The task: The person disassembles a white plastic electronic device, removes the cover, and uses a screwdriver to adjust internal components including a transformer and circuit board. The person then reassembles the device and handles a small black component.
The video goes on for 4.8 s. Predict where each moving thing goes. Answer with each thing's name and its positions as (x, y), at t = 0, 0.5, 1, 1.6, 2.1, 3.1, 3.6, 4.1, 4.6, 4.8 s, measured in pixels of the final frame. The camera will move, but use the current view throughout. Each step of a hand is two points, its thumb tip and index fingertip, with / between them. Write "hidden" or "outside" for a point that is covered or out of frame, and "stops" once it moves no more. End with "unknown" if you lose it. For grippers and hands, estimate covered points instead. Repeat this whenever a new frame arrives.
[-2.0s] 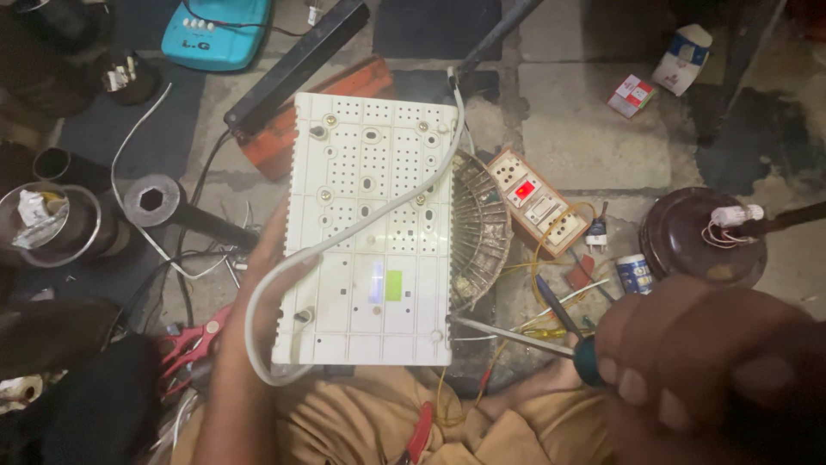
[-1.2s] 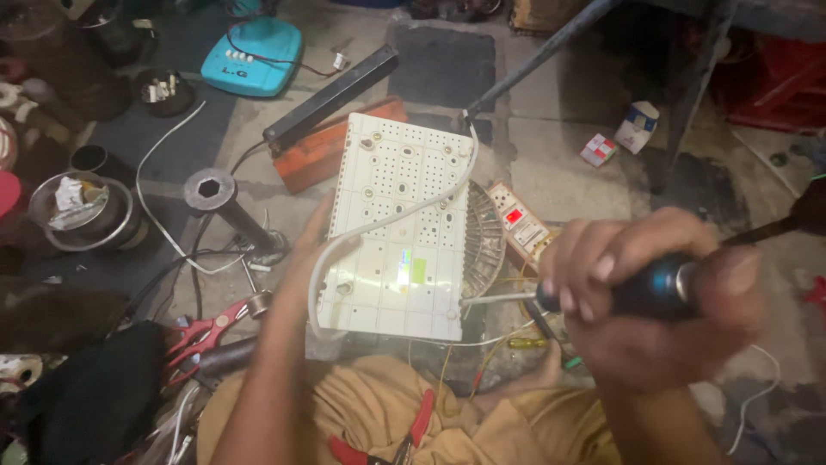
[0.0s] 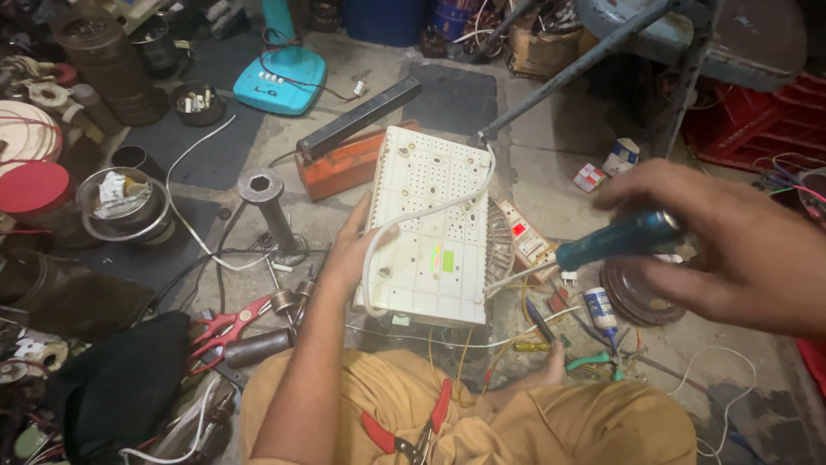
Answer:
white plastic device base with transformer: (427, 226) (430, 226) (430, 228) (429, 224) (432, 222) (454, 221) (456, 216) (440, 201) (448, 191) (448, 201)
blue-handled screwdriver: (587, 252) (595, 262) (608, 267) (609, 267) (686, 263) (453, 347) stops
left hand: (394, 233)/(370, 193) (396, 233)/(373, 193) (397, 233)/(372, 193) (397, 230)/(374, 193) (397, 228)/(375, 194) (407, 238)/(389, 210) (403, 234)/(387, 208) (447, 276)/(403, 217) (461, 300)/(408, 238) (440, 286)/(414, 240)
right hand: (619, 272)/(602, 206) (538, 281)/(550, 266) (541, 280)/(540, 264) (536, 278)/(536, 258) (613, 267)/(615, 248) (484, 259)/(509, 229) (491, 264)/(470, 263) (532, 170)/(505, 207) (550, 140)/(520, 181) (533, 180)/(504, 218)

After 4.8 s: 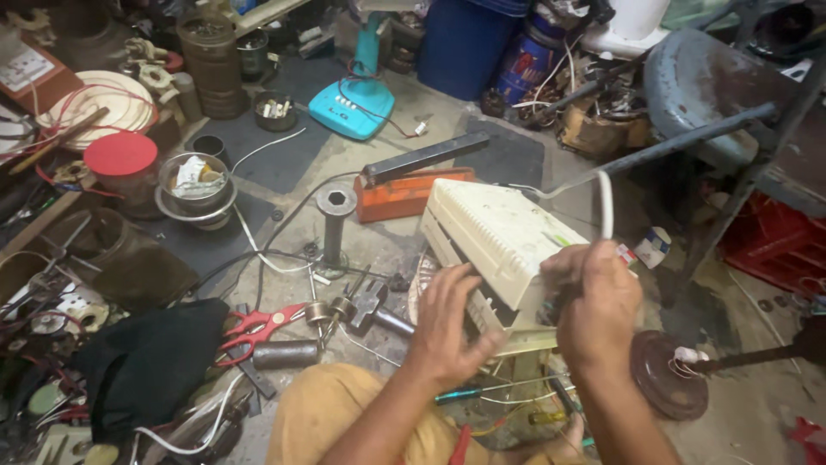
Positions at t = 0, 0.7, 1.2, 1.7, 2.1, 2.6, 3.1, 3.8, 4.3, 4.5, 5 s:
white plastic device base with transformer: (519, 248) (527, 256) (514, 266) (514, 277) (526, 276) (574, 329) (588, 417) (614, 453) (510, 388) (494, 364) (517, 368)
white plastic device cover: (467, 284) (456, 255) (468, 257) (461, 263) (476, 254) (545, 287) (557, 368) (612, 387) (544, 345) (545, 314) (491, 247)
left hand: (493, 325)/(475, 277) (482, 279)/(469, 266) (495, 293)/(485, 276) (487, 301)/(474, 286) (520, 318)/(494, 281) (572, 413)/(585, 331) outside/(576, 427) outside/(618, 388) (507, 418)/(499, 344) (502, 373)/(497, 321) (442, 225)/(430, 213)
right hand: (609, 244)/(574, 273) (532, 291)/(512, 308) (538, 348)/(545, 326) (550, 261)/(535, 258) (549, 288)/(539, 281) (571, 353)/(509, 331) (569, 402)/(532, 376) (611, 414)/(576, 380) (544, 396)/(511, 376) (546, 397)/(513, 374) (572, 392)/(535, 372)

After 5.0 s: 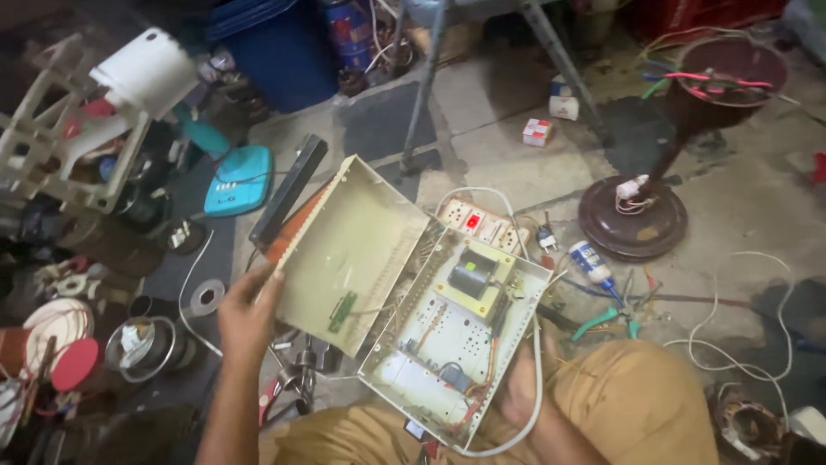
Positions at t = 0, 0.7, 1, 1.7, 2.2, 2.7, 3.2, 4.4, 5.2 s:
white plastic device base with transformer: (457, 336) (467, 329) (465, 328) (465, 331) (457, 322) (400, 282) (401, 275) (396, 280) (394, 279)
white plastic device cover: (351, 256) (343, 261) (339, 261) (335, 264) (333, 249) (322, 223) (330, 208) (337, 200) (327, 200)
left hand: (278, 277)/(273, 270) (271, 300)/(281, 299) (279, 323)/(298, 319) (362, 347)/(376, 340) (359, 335)/(356, 333) (312, 300)/(324, 298) (312, 283)/(326, 278) (304, 277)/(325, 275) (304, 281)/(320, 280)
right hand: (517, 327)/(480, 327) (511, 320)/(484, 312) (509, 317)/(476, 313) (527, 322)/(500, 307) (479, 347)/(480, 309) (424, 302)/(434, 268) (430, 315)/(447, 289) (459, 227)/(458, 215) (444, 220)/(445, 202)

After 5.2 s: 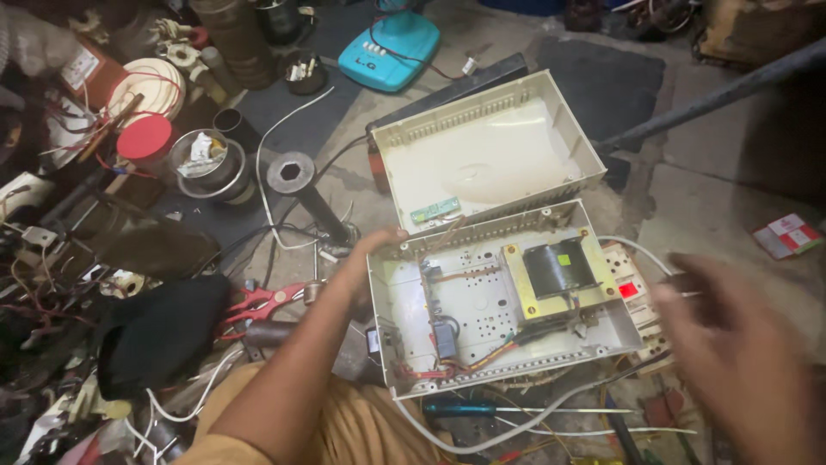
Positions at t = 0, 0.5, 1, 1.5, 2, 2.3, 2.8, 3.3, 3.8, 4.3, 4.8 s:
white plastic device cover: (485, 152) (500, 150) (541, 161) (539, 166) (538, 165) (537, 165) (538, 169) (540, 166) (540, 167) (538, 166) (531, 166)
left hand: (399, 234)/(415, 239) (404, 225)/(424, 225) (419, 212)/(443, 207) (416, 215)/(443, 202) (410, 213)/(428, 189) (410, 211)/(427, 185) (412, 218)/(431, 180) (409, 216)/(431, 185) (415, 216)/(432, 180) (414, 218)/(428, 188) (421, 221)/(432, 189)
right hand: (635, 296)/(647, 265) (611, 342)/(620, 296) (622, 382)/(636, 338) (614, 379)/(626, 329) (611, 370)/(625, 332) (609, 369)/(623, 332) (610, 369)/(624, 332) (611, 368)/(626, 331) (604, 354)/(611, 314) (603, 334)/(624, 280) (591, 323)/(600, 295)

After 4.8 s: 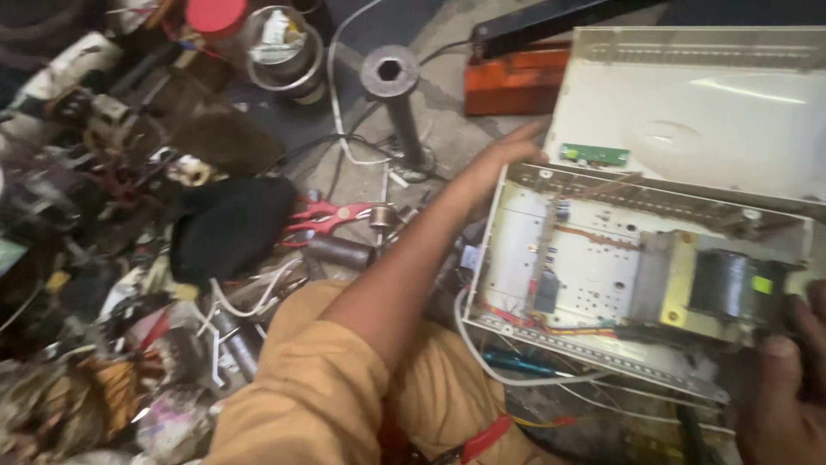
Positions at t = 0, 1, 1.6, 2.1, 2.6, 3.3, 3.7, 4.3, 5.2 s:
white plastic device base with transformer: (639, 278) (613, 283) (609, 278) (645, 298) (643, 300) (656, 309) (649, 306) (643, 296) (645, 289)
white plastic device cover: (703, 110) (754, 114) (742, 135) stops
left hand: (539, 158)/(549, 119) (547, 142)/(553, 118) (534, 135)/(542, 117) (701, 350)/(766, 280) (700, 377)/(776, 340) (626, 375)/(645, 360) (649, 404)/(665, 352) (635, 389)/(653, 365) (612, 405)/(658, 370)
right hand: (772, 336)/(787, 301) (788, 349)/(793, 319) (783, 345)/(796, 314) (748, 353)/(799, 297) (747, 362)/(790, 311) outside outside (813, 339)/(812, 323) (807, 332)/(798, 305)

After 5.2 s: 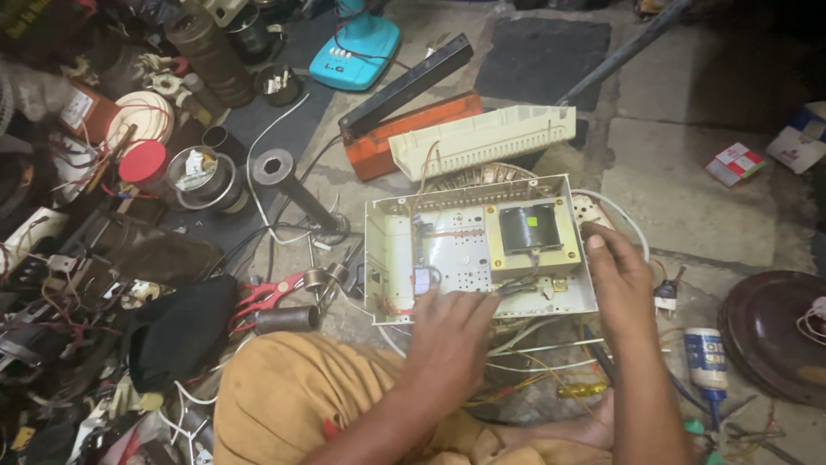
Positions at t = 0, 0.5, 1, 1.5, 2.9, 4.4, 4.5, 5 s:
left hand: (476, 339)/(490, 299) (355, 285)/(361, 276) (358, 283)/(359, 274) (350, 219)/(362, 213) (357, 268)/(375, 244) (350, 271)/(378, 257) (354, 269)/(379, 258) (377, 271)/(402, 246)
right hand: (590, 244)/(586, 230) (581, 247)/(578, 231) (583, 248)/(582, 236) (559, 291)/(572, 271) (560, 281)/(576, 271) (566, 277)/(577, 270) (565, 273)/(577, 260) (576, 247)/(583, 221)

